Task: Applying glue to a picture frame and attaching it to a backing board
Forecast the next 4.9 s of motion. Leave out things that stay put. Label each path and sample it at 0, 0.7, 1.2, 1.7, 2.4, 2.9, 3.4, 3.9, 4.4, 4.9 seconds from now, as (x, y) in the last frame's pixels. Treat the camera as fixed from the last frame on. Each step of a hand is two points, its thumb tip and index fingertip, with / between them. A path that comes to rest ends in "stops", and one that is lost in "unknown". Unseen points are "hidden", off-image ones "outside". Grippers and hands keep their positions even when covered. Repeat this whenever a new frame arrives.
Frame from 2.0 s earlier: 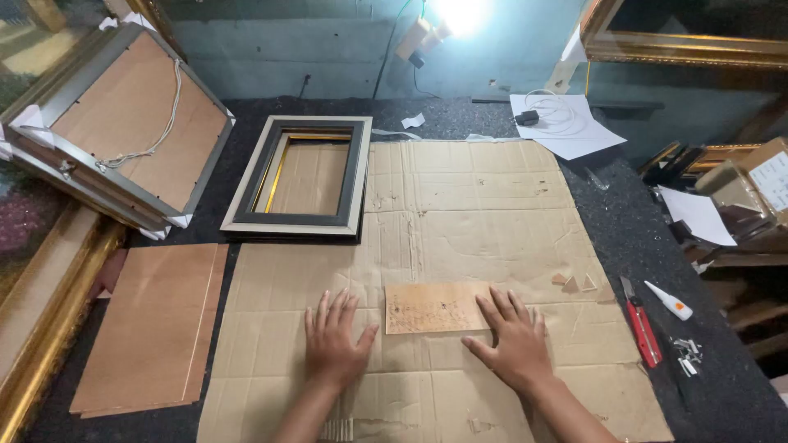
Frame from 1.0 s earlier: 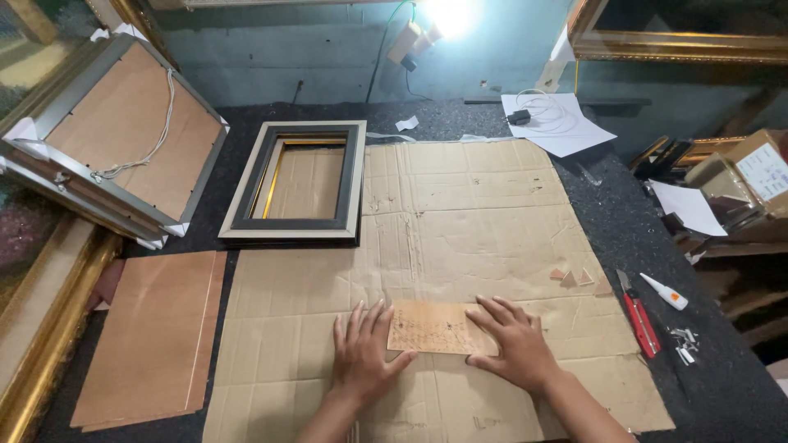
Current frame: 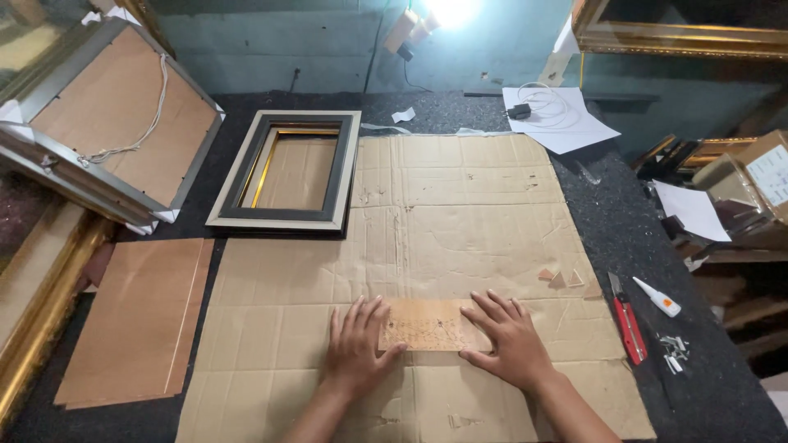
grey and cream picture frame: (291, 169) (291, 169) (288, 177) (276, 176) (311, 209) (439, 231) stops
small plywood strip: (431, 325) (399, 339) (284, 377) (243, 348) stops
small wooden triangle: (558, 282) (558, 282) (558, 282) (558, 282) (558, 282) (558, 282) (570, 282) (546, 293) (507, 300) hidden
left hand: (406, 345)/(388, 306) (322, 270)/(310, 231) (284, 241)/(299, 217) (285, 237)/(290, 212) (277, 278)/(271, 249) (445, 312)/(449, 284) (496, 327)/(488, 286) (500, 328)/(493, 290) (496, 332)/(492, 300) (533, 329)/(533, 300)
right hand: (463, 353)/(462, 311) (432, 369)/(424, 320) (308, 390)/(297, 340) (284, 255)/(295, 256) (403, 274)/(404, 275) (516, 296)/(510, 293) (565, 277)/(577, 268) (542, 297)/(552, 302) (520, 308)/(513, 303) (659, 290)/(667, 270)

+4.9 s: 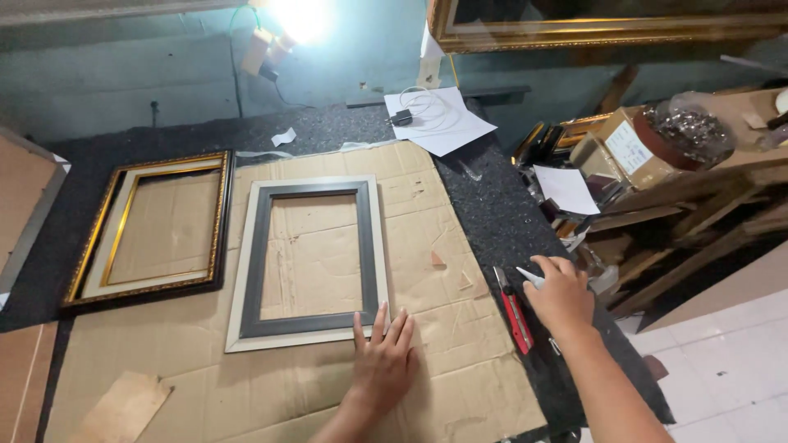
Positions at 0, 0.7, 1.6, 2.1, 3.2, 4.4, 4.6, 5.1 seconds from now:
white glue bottle: (538, 282) (444, 309) (446, 327) (435, 314) (419, 328) (411, 329) (411, 329) (410, 322)
small white glue cap: (523, 272) (470, 289) hidden hidden (470, 334) stops
small wooden triangle: hidden hidden hidden (461, 293) (410, 319) stops
left hand: (415, 350)/(412, 320) (450, 317)/(445, 299) (452, 335)/(458, 325) (437, 326)/(438, 313) (359, 341)/(359, 323) (363, 341)/(361, 320) stops
right hand: (527, 284)/(533, 262) (453, 291)/(450, 310) (463, 309)/(478, 337) (467, 292)/(472, 320) (404, 339)/(417, 349) (394, 335)/(404, 335) (391, 336)/(403, 335) (396, 326)/(394, 334)

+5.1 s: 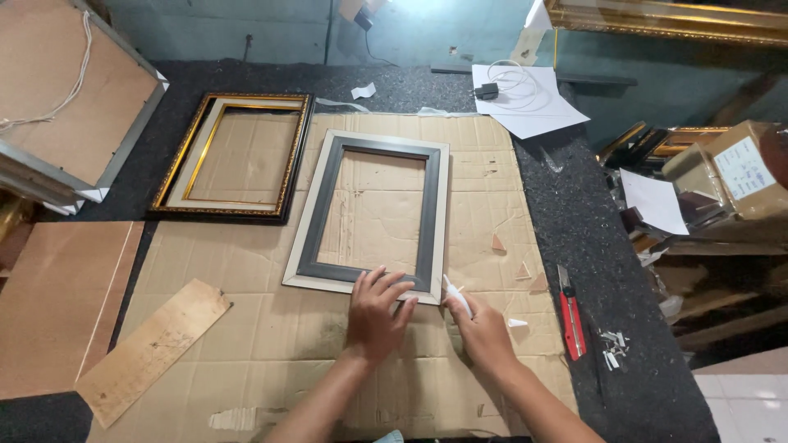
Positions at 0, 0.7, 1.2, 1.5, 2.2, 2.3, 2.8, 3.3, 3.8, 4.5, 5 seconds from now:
white glue bottle: (458, 299) (449, 291) (447, 296) (440, 290) (438, 284) (439, 284) (459, 298) (457, 310) stops
left hand: (413, 298)/(412, 285) (449, 294)/(461, 283) (458, 297)/(464, 289) (451, 294)/(449, 284) (450, 292)/(444, 280) (451, 292)/(445, 279) (427, 294)/(422, 274) (401, 308)/(403, 285) stops
right hand: (450, 298)/(444, 305) (466, 292)/(465, 290) (464, 286)/(484, 302) (473, 295)/(475, 315) (462, 323)/(457, 316) (471, 325)/(453, 315) (454, 308)/(453, 301) (448, 311)/(452, 310) stops

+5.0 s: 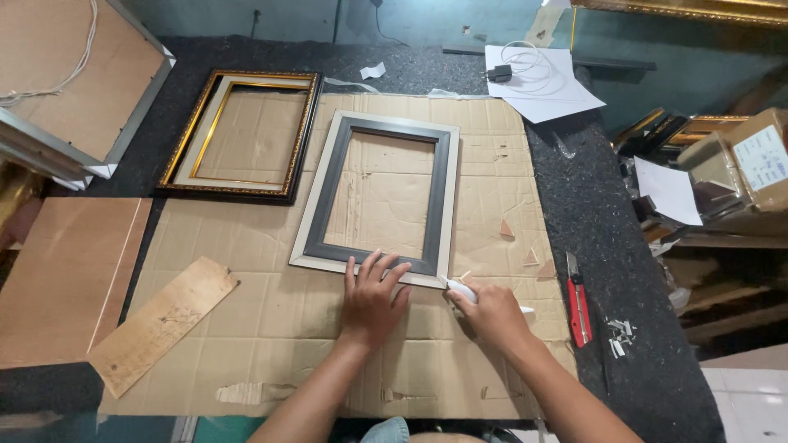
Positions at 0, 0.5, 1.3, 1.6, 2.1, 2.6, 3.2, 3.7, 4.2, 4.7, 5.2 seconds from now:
white glue bottle: (462, 290) (463, 289) (454, 300) (450, 298) (492, 267) (601, 257) stops
small wooden triangle: (467, 278) (467, 278) (467, 278) (467, 278) (467, 278) (467, 278) (467, 278) (469, 278) (445, 276) stops
left hand: (407, 289)/(409, 266) (407, 289)/(409, 267) (406, 289)/(409, 266) (407, 289)/(410, 266) (404, 290)/(407, 267) (405, 289)/(407, 268) (409, 297)/(410, 269) (427, 310)/(429, 281) stops
right hand: (451, 293)/(460, 291) (450, 291)/(458, 289) (442, 300)/(450, 301) (440, 298)/(446, 299) (482, 274)/(489, 280) (593, 258)/(604, 263) (548, 270)/(543, 262) (465, 279)/(468, 279) (461, 276)/(453, 260) (448, 274)/(441, 271) (445, 273)/(442, 269)

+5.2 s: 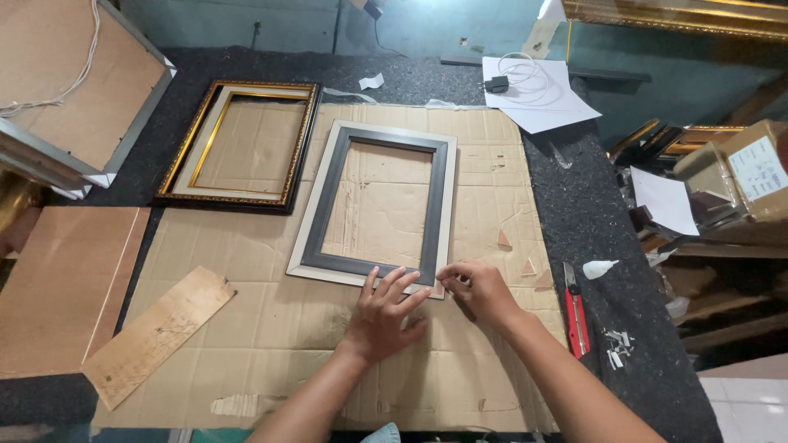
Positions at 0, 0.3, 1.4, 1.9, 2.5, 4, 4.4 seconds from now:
grey and cream picture frame: (378, 206) (378, 206) (378, 206) (378, 206) (378, 206) (391, 216) (399, 213)
white glue bottle: (597, 268) (597, 268) (597, 268) (597, 268) (597, 268) (597, 268) (555, 274)
small wooden triangle: (438, 289) (439, 289) (439, 290) (437, 291) (440, 293) (468, 289) (481, 244)
left hand: (422, 323)/(429, 293) (421, 323)/(428, 293) (422, 325)/(433, 296) (422, 324)/(433, 296) (422, 330)/(433, 294) (435, 302)/(433, 278) (428, 316)/(416, 274)
right hand: (442, 283)/(439, 279) (442, 283)/(439, 277) (445, 281)/(440, 269) (451, 298)/(436, 284) (453, 298)/(439, 285) (476, 289)/(472, 290) (594, 267)/(597, 271)

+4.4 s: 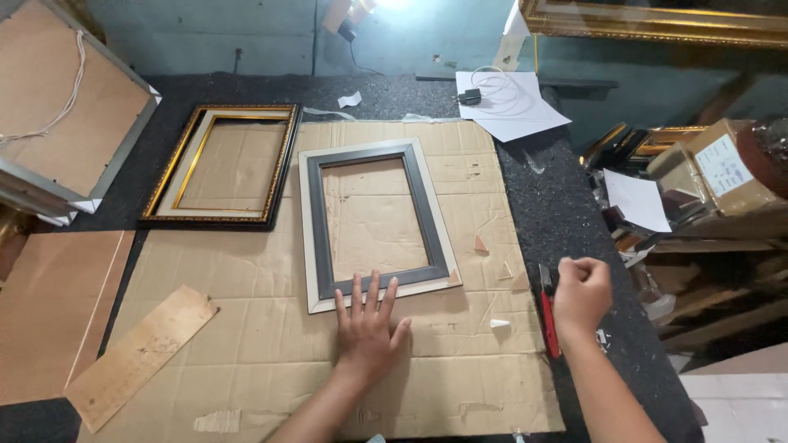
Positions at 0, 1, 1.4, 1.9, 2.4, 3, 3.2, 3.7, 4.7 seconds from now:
grey and cream picture frame: (376, 221) (379, 213) (363, 211) (357, 212) stops
white glue bottle: (526, 274) (437, 291) (381, 318) (381, 324) (378, 323) (378, 323) (377, 324) (379, 322) (367, 319)
left hand: (409, 321)/(395, 280) (364, 319)/(339, 266) (360, 324)/(350, 274) (354, 319)/(359, 281) (353, 315)/(358, 282) (354, 316)/(347, 272) (354, 318)/(346, 272) (354, 317)/(347, 271) (351, 321)/(337, 273)
right hand: (565, 264)/(568, 267) (423, 298)/(423, 290) (369, 322)/(380, 332) (372, 327)/(381, 328) (370, 323)/(380, 326) (368, 321)/(380, 329) (370, 325)/(382, 333) (370, 321)/(383, 330) (358, 315)/(371, 328)

